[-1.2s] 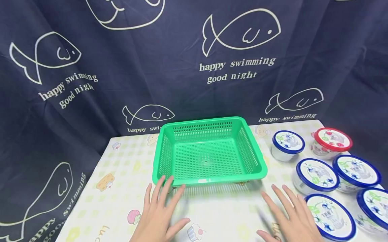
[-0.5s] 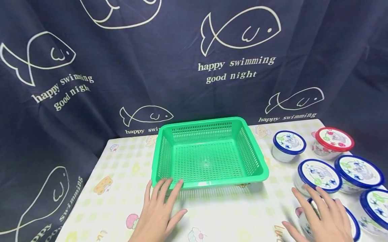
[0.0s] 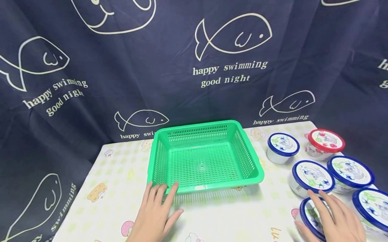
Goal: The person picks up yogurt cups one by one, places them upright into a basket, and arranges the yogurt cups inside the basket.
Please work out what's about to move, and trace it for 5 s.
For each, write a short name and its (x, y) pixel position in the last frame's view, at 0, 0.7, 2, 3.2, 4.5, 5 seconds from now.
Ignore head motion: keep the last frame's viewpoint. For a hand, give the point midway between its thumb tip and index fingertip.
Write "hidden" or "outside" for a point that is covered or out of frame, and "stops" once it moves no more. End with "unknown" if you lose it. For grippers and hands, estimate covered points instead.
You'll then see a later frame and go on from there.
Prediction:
white yogurt cup with blue-rimmed lid: (320, 217) (317, 217) (307, 203) (269, 157) (234, 138) (229, 137)
left hand: (184, 198) (183, 195) (178, 191) stops
right hand: (305, 209) (307, 214) (302, 196) (269, 158) (235, 137) (229, 136)

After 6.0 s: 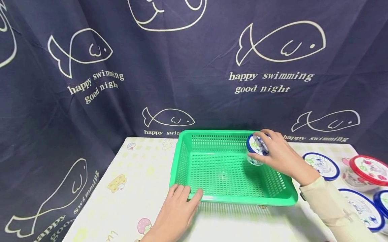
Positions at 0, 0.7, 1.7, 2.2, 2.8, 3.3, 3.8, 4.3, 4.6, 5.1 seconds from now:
white yogurt cup with blue-rimmed lid: (258, 149) (255, 148) (251, 150) (249, 153) (250, 154) stops
right hand: (256, 145) (253, 145) (252, 153) (251, 156) (250, 150) (276, 148) (291, 150) (315, 166) (323, 172) (334, 182)

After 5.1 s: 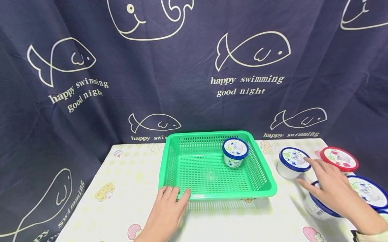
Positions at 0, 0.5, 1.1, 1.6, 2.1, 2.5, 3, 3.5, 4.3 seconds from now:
white yogurt cup with blue-rimmed lid: (324, 202) (324, 202) (321, 198) (320, 198) (320, 197) (319, 198) (316, 195) (306, 182) (275, 156)
right hand: (306, 170) (312, 179) (315, 190) (316, 191) (315, 190) (314, 191) (312, 187) (304, 179) (278, 161)

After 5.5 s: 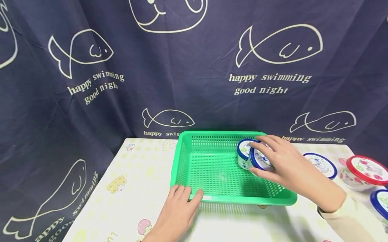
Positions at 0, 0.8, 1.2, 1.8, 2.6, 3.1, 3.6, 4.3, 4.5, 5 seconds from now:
white yogurt cup with blue-rimmed lid: (263, 159) (250, 156) (246, 153) (237, 145) (224, 141) (218, 147) (221, 148) (224, 151) (224, 151) (222, 153)
right hand: (254, 157) (243, 156) (238, 153) (229, 143) (217, 139) (210, 146) (212, 147) (214, 151) stops

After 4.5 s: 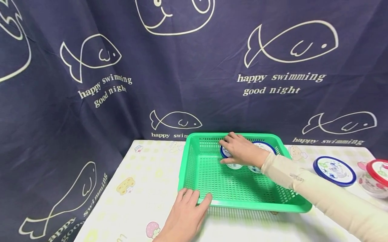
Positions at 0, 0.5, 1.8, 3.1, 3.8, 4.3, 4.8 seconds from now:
right hand: (223, 154) (221, 154) (241, 156) (304, 164) (349, 183) (369, 200) outside

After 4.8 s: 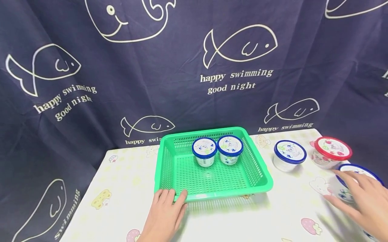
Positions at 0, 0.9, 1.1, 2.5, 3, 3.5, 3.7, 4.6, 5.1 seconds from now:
white yogurt cup with blue-rimmed lid: hidden (378, 217) (378, 217) hidden hidden (368, 216) (355, 211) (330, 189) (318, 176)
right hand: (334, 184) (357, 201) (360, 203) unknown

